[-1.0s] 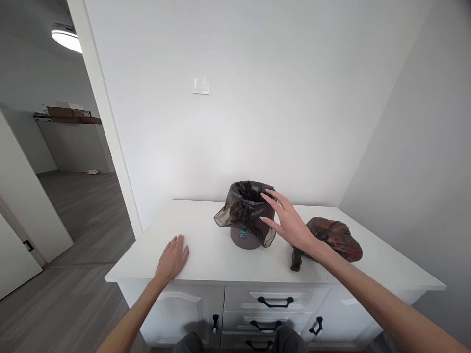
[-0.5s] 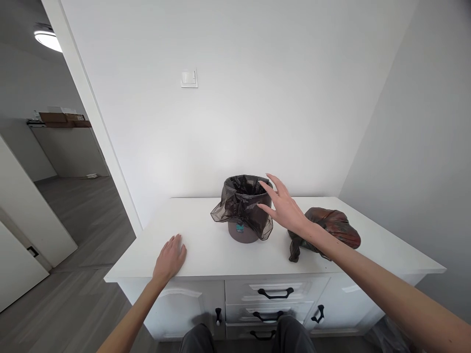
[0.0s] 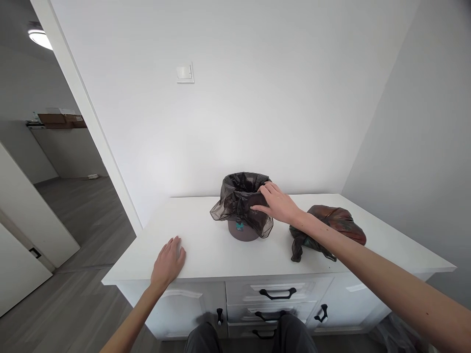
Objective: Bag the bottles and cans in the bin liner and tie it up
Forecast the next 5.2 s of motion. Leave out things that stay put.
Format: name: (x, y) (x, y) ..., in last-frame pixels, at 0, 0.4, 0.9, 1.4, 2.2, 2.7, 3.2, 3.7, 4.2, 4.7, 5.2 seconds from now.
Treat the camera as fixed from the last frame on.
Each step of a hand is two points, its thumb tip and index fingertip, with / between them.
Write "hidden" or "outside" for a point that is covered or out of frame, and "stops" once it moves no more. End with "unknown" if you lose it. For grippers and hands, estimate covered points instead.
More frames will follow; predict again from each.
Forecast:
small bin with dark liner: (245, 205) (244, 205) (248, 201) (249, 200) (280, 194) (295, 188) stops
left hand: (181, 249)/(179, 239) (180, 250)/(179, 241) (180, 251)/(179, 241) (179, 251)/(178, 242) (179, 252)/(179, 244) (181, 249)/(179, 241) (187, 246)/(183, 235) (193, 241)/(185, 231) stops
right hand: (253, 206)/(258, 198) (252, 207)/(259, 198) (252, 202)/(259, 193) (251, 201)/(258, 191) (282, 192)/(291, 181) (273, 224)/(272, 206) (258, 251)/(257, 238) (258, 251)/(257, 237) (258, 251)/(257, 238) (281, 209)/(277, 201) (318, 234)/(306, 232)

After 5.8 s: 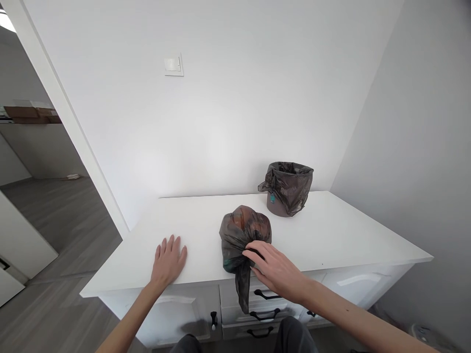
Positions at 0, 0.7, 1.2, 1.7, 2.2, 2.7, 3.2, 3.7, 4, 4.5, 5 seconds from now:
dark translucent plastic bag: (245, 238) (245, 237) (248, 240) (251, 239) (254, 239) (262, 236) (254, 246) (262, 249) (262, 253) (253, 249) (256, 246)
left hand: (184, 249)/(180, 240) (251, 260)/(253, 253) (224, 255)/(229, 257) (237, 254)/(237, 258) (234, 243)/(234, 236) (266, 249)/(261, 255) (232, 215)/(230, 229) (237, 239)/(238, 236) (249, 285)/(254, 274) (225, 248)/(220, 241) (230, 232)/(217, 225)
right hand: (257, 266)/(243, 258) (283, 257)/(267, 246) (271, 249)/(275, 255) (265, 255)/(265, 258) (281, 239)/(282, 244) (271, 272)/(270, 263) (278, 275)/(279, 284) (272, 281)/(272, 282) (292, 315)/(284, 316) (253, 295)/(240, 286) (277, 280)/(273, 273)

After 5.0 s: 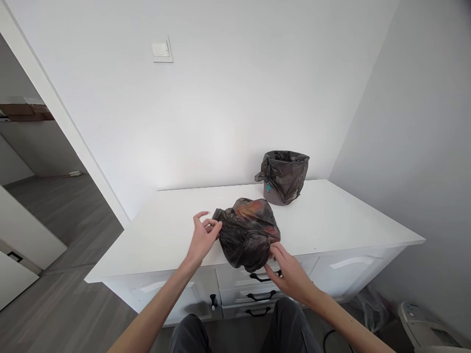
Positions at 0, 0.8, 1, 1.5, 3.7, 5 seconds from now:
dark translucent plastic bag: (247, 232) (236, 221) (235, 221) (225, 229) (224, 225) (220, 232)
clear bottle with teal cap: hidden hidden hidden (174, 212) (149, 199) (149, 199)
left hand: (221, 220)/(209, 214) (216, 226)/(220, 228) (214, 226)/(218, 227) (166, 206)/(164, 207) (220, 202)/(220, 198) (138, 212)/(124, 212)
right hand: (267, 262)/(263, 256) (280, 229)/(275, 225) (276, 230)/(272, 227) (274, 232)/(270, 230) stops

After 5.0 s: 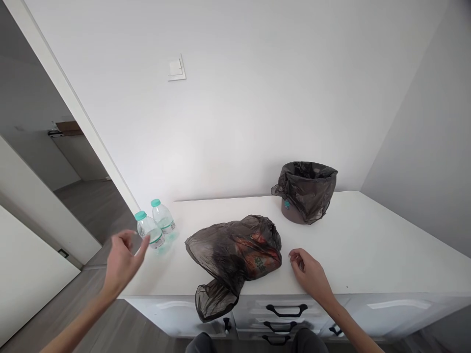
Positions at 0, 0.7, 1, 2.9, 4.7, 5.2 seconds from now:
dark translucent plastic bag: (235, 255) (237, 255) (238, 255) hidden (247, 263) (253, 267)
right hand: (295, 261)/(292, 259) (295, 258)/(292, 256) (296, 259)/(292, 257) (299, 258)/(294, 259) (294, 253)/(295, 259) (304, 250)/(304, 256)

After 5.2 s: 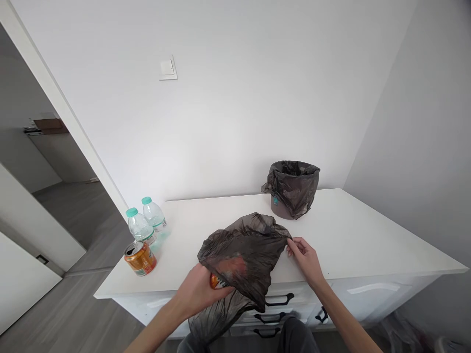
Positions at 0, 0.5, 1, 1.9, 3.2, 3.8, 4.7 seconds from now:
dark translucent plastic bag: (243, 261) (238, 273) (239, 269) (236, 272) (229, 258) (231, 247) (251, 255)
orange soda can: (224, 276) (173, 241) (171, 241) (168, 235) stops
left hand: (229, 286)/(230, 267) (163, 251)/(170, 236) (169, 241)/(176, 235) (218, 259)/(209, 240) (207, 224)/(208, 215) (204, 199)/(203, 189) (210, 290)/(224, 279)
right hand: (289, 241)/(289, 248) (288, 245)/(288, 251) (286, 243)/(286, 250) (283, 282)/(289, 293) (286, 236)/(286, 237) (286, 243)/(288, 238) (311, 248)/(310, 242)

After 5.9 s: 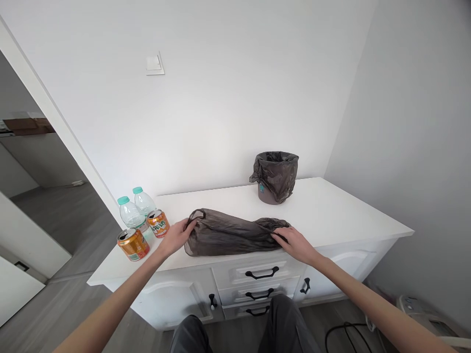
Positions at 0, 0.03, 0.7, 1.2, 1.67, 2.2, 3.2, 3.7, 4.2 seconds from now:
dark translucent plastic bag: (234, 233) (234, 233) (238, 241) (245, 249) (216, 249) (221, 239) (231, 242) stops
left hand: (196, 220)/(194, 229) (195, 220)/(194, 224) (238, 239)/(239, 226) (238, 259)/(247, 246) (213, 282)/(225, 279) (221, 261)/(229, 252) (234, 264)/(232, 240) (214, 272)/(215, 248) (206, 273)/(206, 249)
right hand: (273, 235)/(271, 241) (272, 233)/(271, 239) (272, 237)/(274, 230) (275, 246)/(276, 233) (213, 222)/(214, 229) (234, 256)/(228, 229) (241, 232)/(237, 223) (225, 257)/(221, 240) (228, 256)/(227, 239)

